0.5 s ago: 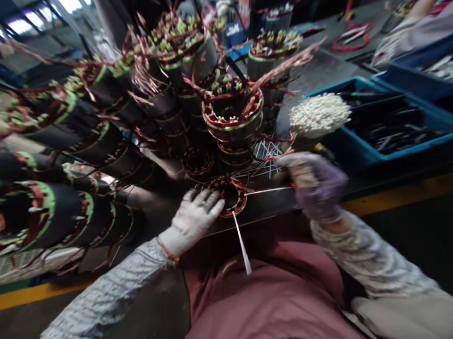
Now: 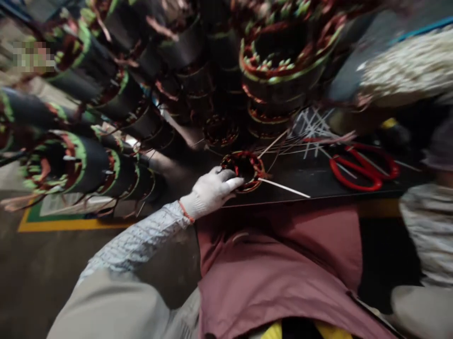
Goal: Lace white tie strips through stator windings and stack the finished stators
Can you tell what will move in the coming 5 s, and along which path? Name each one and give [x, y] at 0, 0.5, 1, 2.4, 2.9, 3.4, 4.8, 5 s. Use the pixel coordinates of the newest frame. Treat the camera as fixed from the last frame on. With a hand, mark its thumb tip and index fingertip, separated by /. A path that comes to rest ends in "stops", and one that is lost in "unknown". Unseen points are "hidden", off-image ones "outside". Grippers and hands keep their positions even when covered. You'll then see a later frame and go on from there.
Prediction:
copper-wound motor stator: [242, 171] [249, 169] [251, 169] [251, 170] [248, 168] stops
white tie strip: hidden [282, 212] [268, 217] [259, 196] [259, 196] [254, 195] hidden [262, 218]
left hand: [235, 195]/[243, 181] [246, 191]/[252, 177] [253, 192]/[255, 176] [253, 187]/[256, 169] [249, 190]/[256, 181] [248, 190]/[259, 186] [251, 199]/[251, 182] [244, 193]/[246, 181]

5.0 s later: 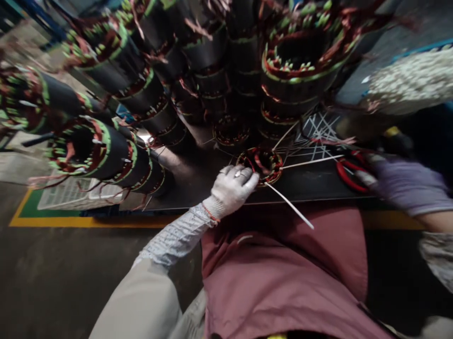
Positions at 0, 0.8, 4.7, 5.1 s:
copper-wound motor stator: [260, 166] [249, 181] [179, 160] [186, 157]
copper-wound motor stator: [231, 133] [231, 133] [231, 133] [230, 156]
red-handled scissors: [354, 169] [297, 220] hidden [331, 164]
left hand: [255, 190]/[258, 179] [252, 203]/[253, 195] [198, 170]/[203, 149] [232, 172]/[240, 155]
right hand: [346, 156]/[363, 156] [292, 215]/[282, 197] unknown

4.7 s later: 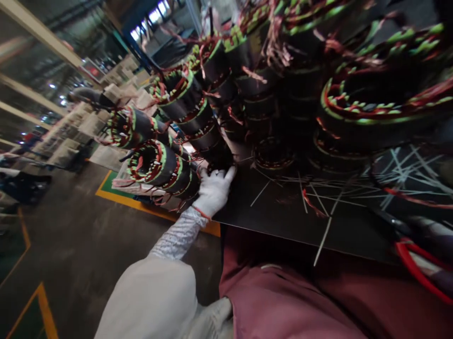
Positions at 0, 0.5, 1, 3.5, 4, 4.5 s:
copper-wound motor stator: [274, 155] [269, 177] [262, 201] [283, 200] [285, 199] [292, 198]
left hand: [232, 186]/[240, 167] [268, 195]/[280, 179] [253, 222]/[265, 224] [270, 220]/[279, 212] [274, 220]/[282, 210] [289, 219]/[300, 207]

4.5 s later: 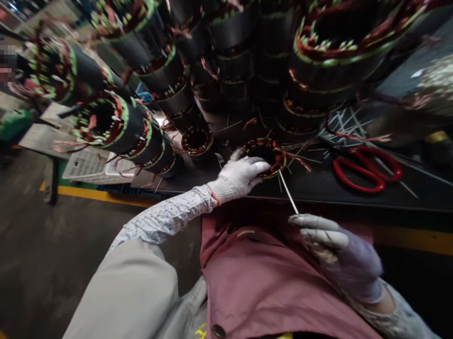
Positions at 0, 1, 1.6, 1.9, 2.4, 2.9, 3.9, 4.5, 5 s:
white tie strip: [289, 193] [279, 201] [277, 197] [273, 198] [273, 198] [271, 198] [265, 177] [273, 182] [275, 184]
left hand: [262, 177]/[271, 165] [262, 177]/[271, 158] [262, 177]/[269, 157] [261, 177]/[269, 158] [260, 176]/[268, 157] [259, 174]/[267, 157] [261, 170]/[264, 148] [266, 174]/[274, 172] [268, 183]/[273, 160]
right hand: [308, 240]/[304, 233] [304, 239]/[299, 235] [300, 232]/[298, 229] [294, 230]/[293, 226] [300, 234]/[302, 231] [299, 234]/[301, 230] [278, 185]/[277, 183] [268, 176]/[271, 175] [284, 201]/[284, 210]

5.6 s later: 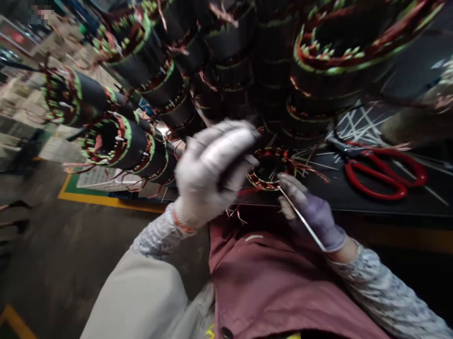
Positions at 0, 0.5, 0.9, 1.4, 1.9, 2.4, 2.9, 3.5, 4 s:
copper-wound motor stator: [270, 169] [276, 167] [277, 171] [281, 181] [289, 169] [290, 166] stops
white tie strip: [302, 218] [374, 173] stops
white tie strip: hidden hidden hidden hidden hidden [301, 206] [306, 213] [297, 186] [303, 195]
left hand: [260, 167]/[258, 151] [251, 176]/[257, 178] [245, 178]/[275, 185] [262, 196]/[268, 193] [271, 187]/[288, 183] [287, 191]/[293, 170] [288, 192]/[296, 172] [292, 185]/[295, 165] [293, 189]/[298, 190]
right hand: [282, 200]/[281, 181] [277, 189]/[265, 188] outside unknown

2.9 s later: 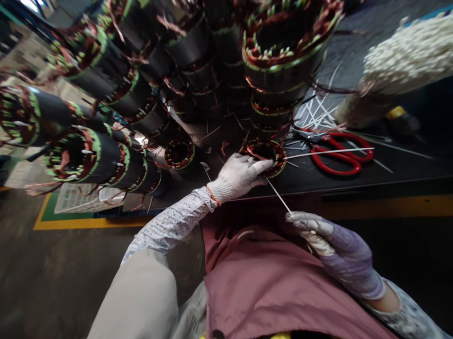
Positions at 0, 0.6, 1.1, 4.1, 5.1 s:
copper-wound motor stator: [263, 158] [265, 159] [265, 156] [254, 159] [254, 155]
white tie strip: [280, 198] [271, 173] [275, 181] [292, 150] [292, 150]
left hand: [264, 181]/[269, 161] [266, 174]/[266, 154] [267, 177]/[273, 178] [252, 178]/[256, 170] [252, 176]/[256, 165]
right hand: [304, 231]/[294, 221] [275, 188]/[273, 183] [270, 182]/[273, 187] unknown

